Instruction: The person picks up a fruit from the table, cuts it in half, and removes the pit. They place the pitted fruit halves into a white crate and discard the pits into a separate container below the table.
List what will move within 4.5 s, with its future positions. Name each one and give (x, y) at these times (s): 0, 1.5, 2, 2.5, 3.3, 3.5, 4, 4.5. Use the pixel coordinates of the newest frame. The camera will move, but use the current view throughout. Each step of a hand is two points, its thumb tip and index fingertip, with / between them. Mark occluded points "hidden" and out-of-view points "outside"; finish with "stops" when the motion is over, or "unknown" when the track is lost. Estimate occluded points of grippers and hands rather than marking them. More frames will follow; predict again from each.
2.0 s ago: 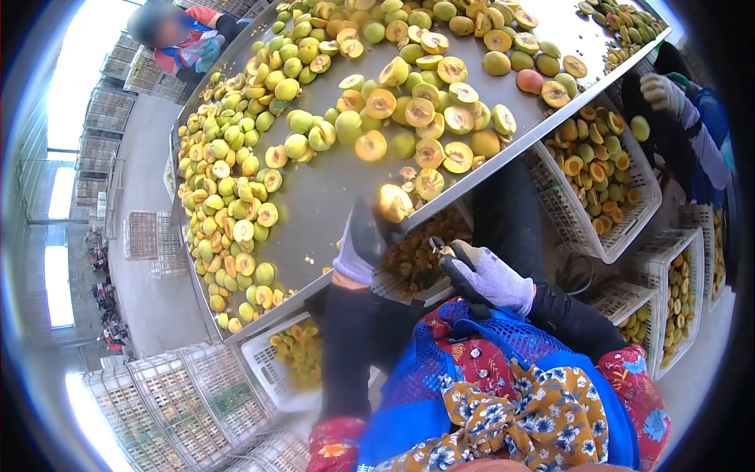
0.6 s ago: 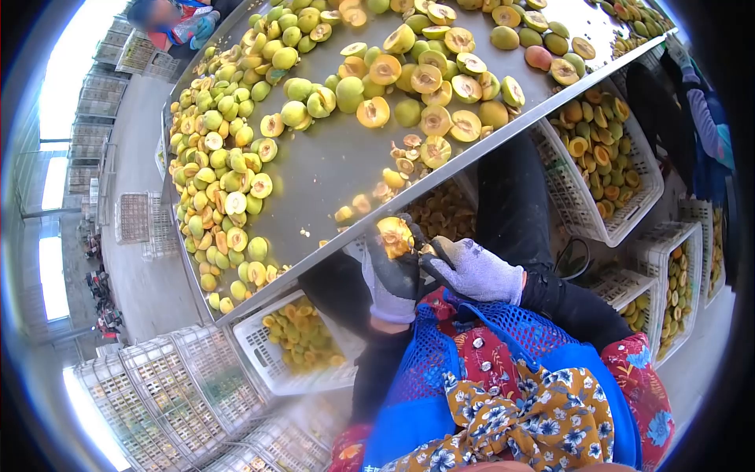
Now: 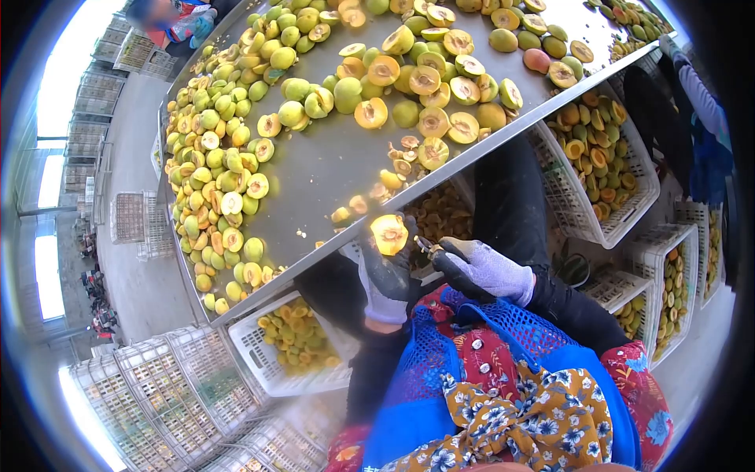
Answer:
wooden-handled loop pitting knife: (429, 248) (458, 260) (423, 247) (453, 225) (414, 255) (414, 256) (419, 258) (430, 257)
orange-fleshed fruit half: (388, 234) (385, 258) hidden hidden hidden hidden hidden hidden
orange-fleshed fruit half: (370, 113) (370, 113) (370, 113) (386, 118) (395, 245) (401, 244) (402, 245) (408, 244)
left hand: (362, 231)/(383, 212) (387, 255)/(385, 243) (278, 308)/(262, 307) (387, 116)/(366, 107) (411, 250)/(385, 222) (404, 247)/(381, 224) (388, 241)/(386, 231) (402, 243)/(395, 230)
right hand: (437, 260)/(439, 268) (452, 228)/(454, 273) (425, 256)/(434, 266) (455, 237)/(455, 233) (416, 268)/(423, 257) (412, 269)/(420, 261) (413, 272)/(423, 265) (425, 279)/(421, 280)

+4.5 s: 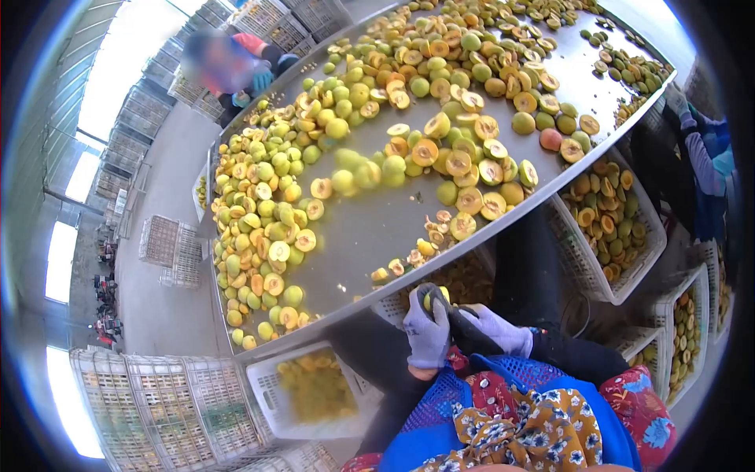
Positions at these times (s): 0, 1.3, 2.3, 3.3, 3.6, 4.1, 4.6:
wooden-handled loop pitting knife: (455, 309) (451, 321) (474, 304) (373, 278) (419, 263) (441, 296) (445, 313)
yellow-green fruit half: (343, 181) (343, 181) (343, 181) (342, 179) (346, 219) (420, 291) (433, 302)
left hand: (434, 297)/(429, 286) (427, 301)/(434, 297) (421, 296)/(440, 287) (348, 174)/(332, 170) (344, 208)/(334, 207) (400, 278)/(415, 266) (428, 296)/(429, 287)
right hand: (450, 326)/(447, 328) (448, 338)/(451, 329) (474, 291)/(475, 327) (396, 323)/(396, 297) (425, 277)/(432, 267) (445, 310)/(455, 297) (444, 325)/(455, 313)

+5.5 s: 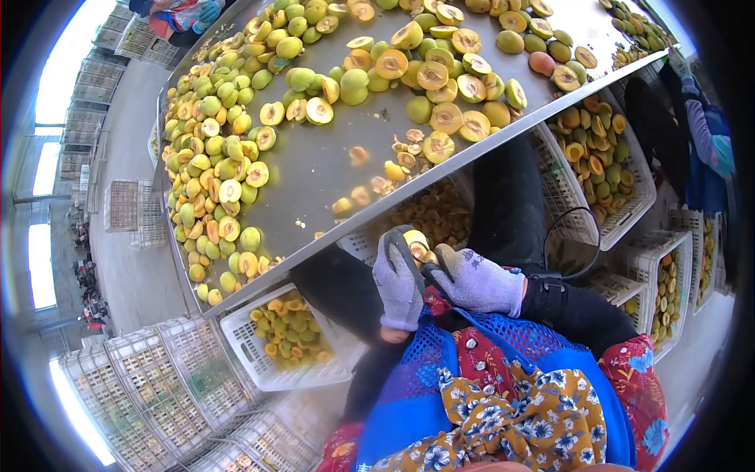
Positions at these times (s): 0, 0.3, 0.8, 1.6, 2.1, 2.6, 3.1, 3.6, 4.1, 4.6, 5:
wooden-handled loop pitting knife: (429, 260) (440, 265) (456, 273) (415, 254) (438, 221) (410, 229) (425, 247) (435, 249) (438, 266) stops
yellow-green fruit half: (415, 245) (484, 248) (484, 276) hidden hidden hidden hidden hidden hidden hidden hidden
yellow-green fruit half: (319, 111) (319, 111) (319, 111) (319, 111) (333, 132) (394, 221) (409, 233) (426, 224) (421, 240) (428, 238) (428, 244)
left hand: (395, 239)/(406, 231) (406, 243)/(413, 233) (439, 260)/(423, 229) (268, 256)/(248, 257) (334, 128)/(330, 120) (396, 234)/(374, 197) (391, 222)/(394, 214) (410, 215)/(412, 208) (420, 221)/(427, 223) (418, 222)/(429, 225) (429, 218)/(440, 221)
right hand: (432, 273)/(441, 272) (441, 283)/(428, 289) (457, 259)/(446, 274) (417, 255)/(419, 245) (442, 237)/(440, 229) (414, 247)/(425, 231) (421, 263)/(430, 269) (439, 247)/(435, 266) (432, 247)/(425, 281) (437, 249)/(435, 276) (439, 243)/(441, 271)

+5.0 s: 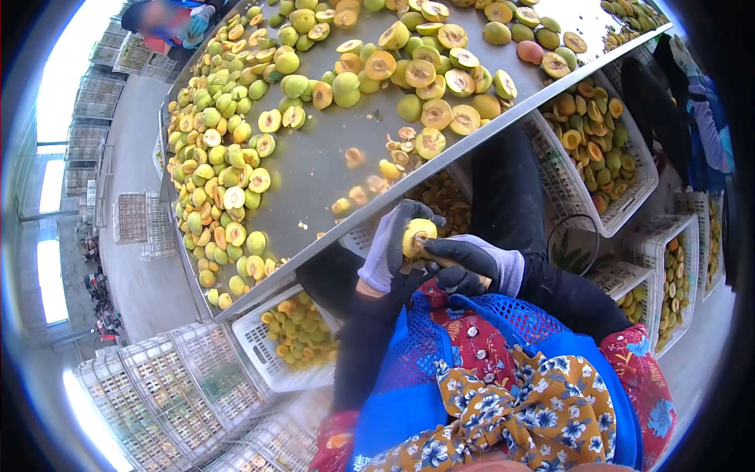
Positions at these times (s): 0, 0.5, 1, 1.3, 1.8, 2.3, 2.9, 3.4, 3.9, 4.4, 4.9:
wooden-handled loop pitting knife: (436, 256) (428, 258) (425, 251) (422, 234) (434, 223) (417, 239) (412, 252) (412, 265) (415, 256) stops
yellow-green fruit half: (419, 237) (412, 230) (324, 286) hidden hidden hidden hidden hidden hidden hidden hidden
yellow-green fruit half: (294, 117) (294, 117) (294, 117) (294, 117) (333, 142) (386, 246) (387, 251) (391, 260) (395, 251) stops
left hand: (420, 212)/(432, 215) (388, 214)/(411, 216) (307, 280)/(311, 274) (260, 233)/(246, 232) (333, 140)/(324, 130) (403, 243)/(382, 229) (391, 251)/(384, 232) (372, 250)/(392, 245) (389, 244)/(394, 234) (369, 243)/(383, 229) (383, 252)/(387, 225)
right hand: (432, 237)/(435, 264) (421, 244)/(419, 265) (424, 262)/(433, 252) (423, 252)/(431, 228) (432, 233)/(428, 214) (420, 245)/(425, 250) (418, 265)/(425, 250) (415, 285)/(422, 263) (416, 272)/(427, 258) (416, 277)/(428, 260) (409, 268)/(413, 274)

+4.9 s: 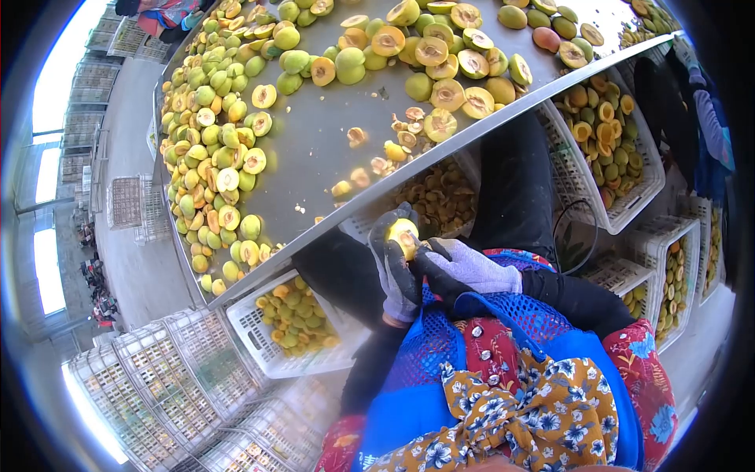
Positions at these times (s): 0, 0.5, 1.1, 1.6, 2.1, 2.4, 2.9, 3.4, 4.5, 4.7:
wooden-handled loop pitting knife: (422, 249) (437, 225) (431, 242) (427, 252) (433, 262) (441, 264) (432, 237) (457, 208) (412, 236) (415, 237)
yellow-green fruit half: (403, 237) (417, 241) (410, 243) (410, 240) (420, 240) (423, 242) hidden hidden hidden hidden
left hand: (390, 242)/(393, 212) (428, 238)/(414, 220) (410, 231)/(415, 221) (392, 232)/(406, 220) (402, 226)/(420, 222) (403, 228)/(428, 225) (269, 303)/(256, 304) (260, 153)/(237, 154) (370, 206)/(393, 203) (372, 211)/(394, 205)
right hand: (416, 259)/(420, 265) (431, 241)/(437, 227) (436, 263)/(447, 243) (424, 273)/(426, 267) (430, 258)/(431, 273) (433, 246)/(438, 268) (439, 258)/(429, 230) (458, 226)/(457, 207) (415, 254)/(429, 237) (417, 264)/(422, 256)

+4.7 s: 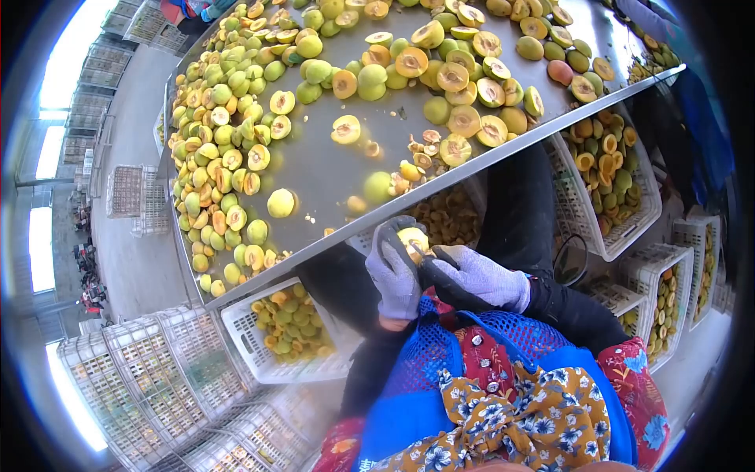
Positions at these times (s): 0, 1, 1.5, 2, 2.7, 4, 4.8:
wooden-handled loop pitting knife: (428, 256) (453, 275) (449, 290) (438, 274) (447, 241) (440, 264) (440, 267)
yellow fruit half: (412, 243) (431, 254) (428, 266) hidden hidden hidden hidden
green-skinned fruit half: (379, 186) (379, 186) (379, 186) (379, 186) (367, 193) (428, 252) (431, 252)
left hand: (391, 229)/(411, 224) (450, 259)/(436, 238) (443, 276)/(439, 245) (309, 294)/(291, 287) (370, 202)/(358, 179) (413, 232)/(434, 232) (405, 231)/(434, 237)
right hand: (430, 282)/(433, 274) (445, 253)/(440, 278) (435, 277)/(440, 297) (443, 271)/(437, 285) (450, 252)/(451, 257) (440, 282)/(455, 264) (437, 276)/(439, 283)

